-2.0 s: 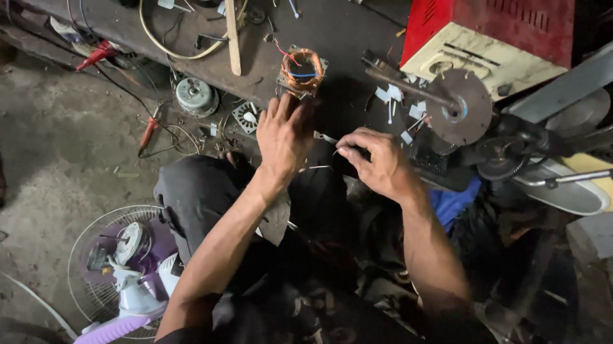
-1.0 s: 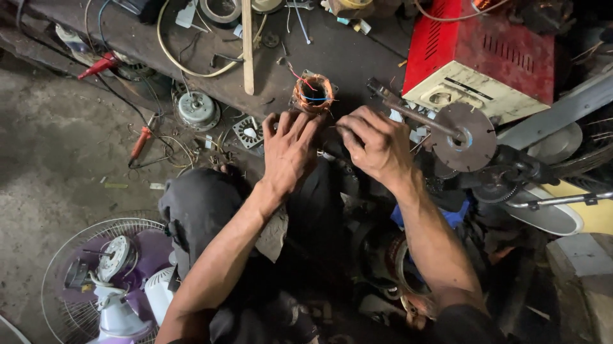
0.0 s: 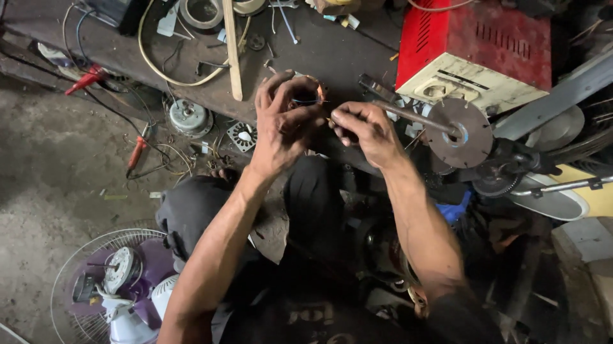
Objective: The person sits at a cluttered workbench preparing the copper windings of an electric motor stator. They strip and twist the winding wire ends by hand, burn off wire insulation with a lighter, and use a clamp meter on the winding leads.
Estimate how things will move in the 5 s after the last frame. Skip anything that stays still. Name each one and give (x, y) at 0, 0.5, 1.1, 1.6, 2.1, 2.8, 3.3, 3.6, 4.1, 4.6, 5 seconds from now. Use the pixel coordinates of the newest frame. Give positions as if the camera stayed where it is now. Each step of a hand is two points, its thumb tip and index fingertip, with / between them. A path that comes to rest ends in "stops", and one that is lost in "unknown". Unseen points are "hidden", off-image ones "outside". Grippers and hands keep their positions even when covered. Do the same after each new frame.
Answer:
right hand: (334, 113)/(332, 122) (337, 118)/(336, 113) (338, 120)/(339, 113) (334, 126)/(344, 108) (339, 124)/(339, 115) (337, 123)/(338, 123) (340, 123)/(339, 129) (337, 124)/(344, 115) (341, 123)/(343, 116) (340, 119)/(343, 116) (337, 129)/(341, 127)

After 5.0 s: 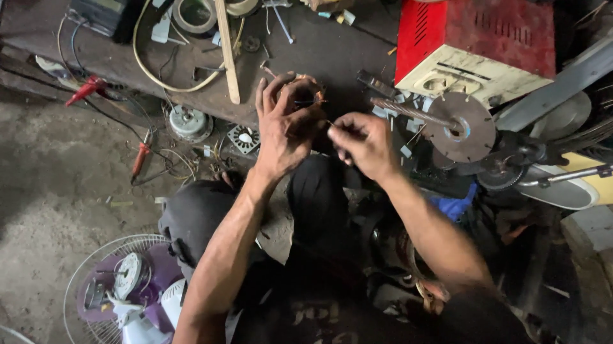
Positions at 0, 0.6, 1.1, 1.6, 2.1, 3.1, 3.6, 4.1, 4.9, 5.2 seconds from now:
red-handled scissors: hidden hidden hidden hidden hidden (345, 176) (345, 172) (344, 174) (339, 251) (338, 253)
left hand: (331, 122)/(326, 119) (330, 122)/(324, 116) (314, 140)/(313, 135) (309, 154)/(315, 140) (315, 145)/(317, 135) (313, 140)/(320, 138) (313, 140)/(319, 138) (314, 142)/(318, 141) (173, 21)/(168, 1) unknown
right hand: (334, 130)/(338, 128) (333, 126)/(333, 119) (335, 129)/(333, 130) (346, 144)/(354, 133) (356, 283)/(357, 266) (351, 178)/(332, 193) (350, 173)/(337, 197) (345, 180)/(339, 197) (351, 267)/(348, 247) (356, 269)/(352, 259)

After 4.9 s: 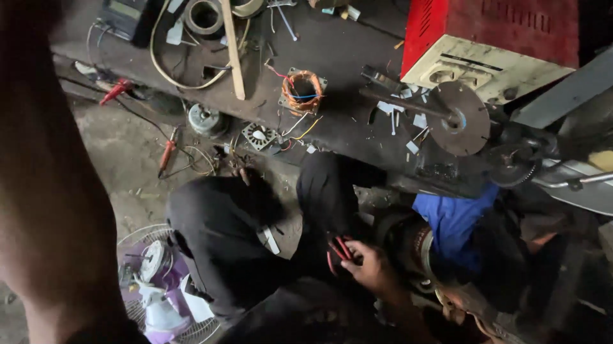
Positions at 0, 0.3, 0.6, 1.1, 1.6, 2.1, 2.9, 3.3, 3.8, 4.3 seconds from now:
red-handled scissors: (334, 248) (334, 250) hidden hidden hidden hidden hidden hidden hidden (349, 258)
clamp meter with orange jaws: hidden hidden hidden hidden hidden hidden outside (164, 166) (316, 204) (341, 191)
right hand: (346, 265)/(343, 245) (350, 268)/(348, 257) (346, 193)/(346, 183) (298, 124)/(295, 116) (294, 119)/(298, 117) (347, 138)/(355, 130) (358, 143)/(363, 141) (355, 178)/(347, 156) (333, 220)/(330, 204) (348, 204)/(361, 187)

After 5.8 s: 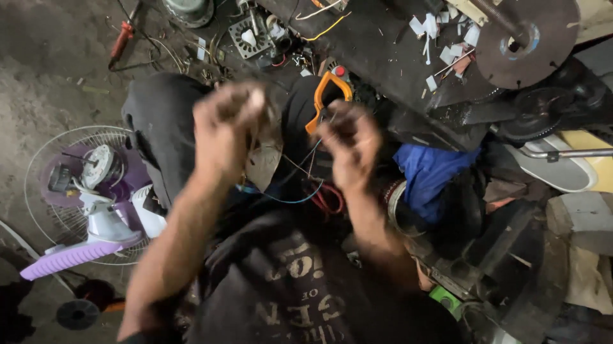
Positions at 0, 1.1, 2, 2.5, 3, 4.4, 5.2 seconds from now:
left hand: (263, 95)/(263, 98) outside (287, 15)/(287, 4) (301, 16)/outside (293, 10)/(294, 2) (297, 6)/(301, 3) (289, 9)/(294, 5)
right hand: (322, 124)/(326, 113) (358, 22)/(361, 19) (368, 32)/(371, 26) (345, 38)/(353, 27) (342, 42)/(348, 19) (351, 45)/(364, 25) (353, 12)/outside

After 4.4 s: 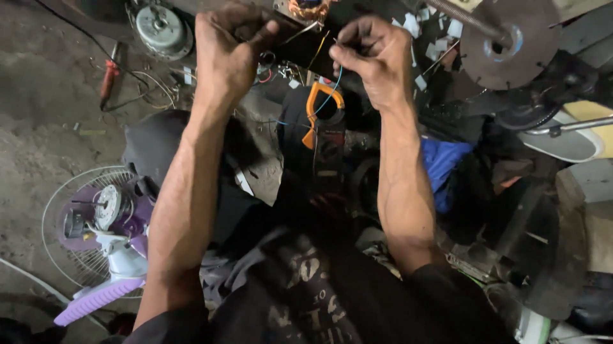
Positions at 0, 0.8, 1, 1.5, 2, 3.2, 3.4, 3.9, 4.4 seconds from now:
left hand: (273, 28)/(277, 25) (266, 34)/(271, 28) (269, 34)/(269, 30) (268, 38)/(270, 30) (266, 38)/(269, 30) (273, 41)/(277, 31) (278, 51)/(261, 17) (320, 34)/(324, 27) (332, 24)/(333, 29)
right hand: (332, 56)/(342, 35) (328, 25)/(332, 6) (331, 25)/(333, 9) (334, 27)/(345, 1) (302, 4)/outside outside/(330, 9) (315, 13)/outside (337, 47)/(344, 31) (333, 54)/(331, 34)

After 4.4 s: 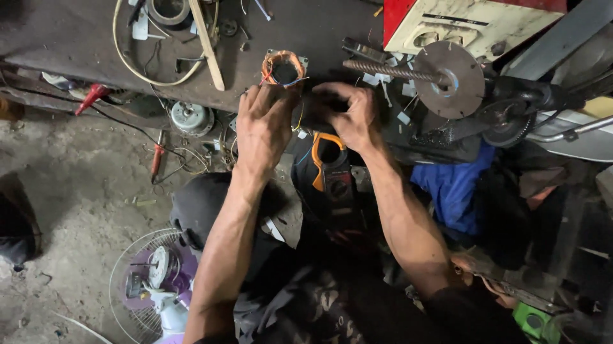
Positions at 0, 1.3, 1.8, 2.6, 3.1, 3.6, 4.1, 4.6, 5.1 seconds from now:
left hand: (298, 93)/(301, 96) (297, 102)/(300, 90) (295, 103)/(296, 86) (295, 108)/(296, 94) (283, 102)/(289, 90) (298, 83)/(305, 70) (304, 66)/(307, 69) (304, 73)/(317, 68) (316, 69)/(324, 62)
right hand: (316, 108)/(311, 94) (316, 105)/(315, 100) (312, 99)/(321, 74) (313, 84)/(314, 80) (323, 96)/(323, 88) (314, 102)/(314, 102) (315, 95)/(316, 100) (320, 97)/(320, 100) (321, 96)/(322, 103)

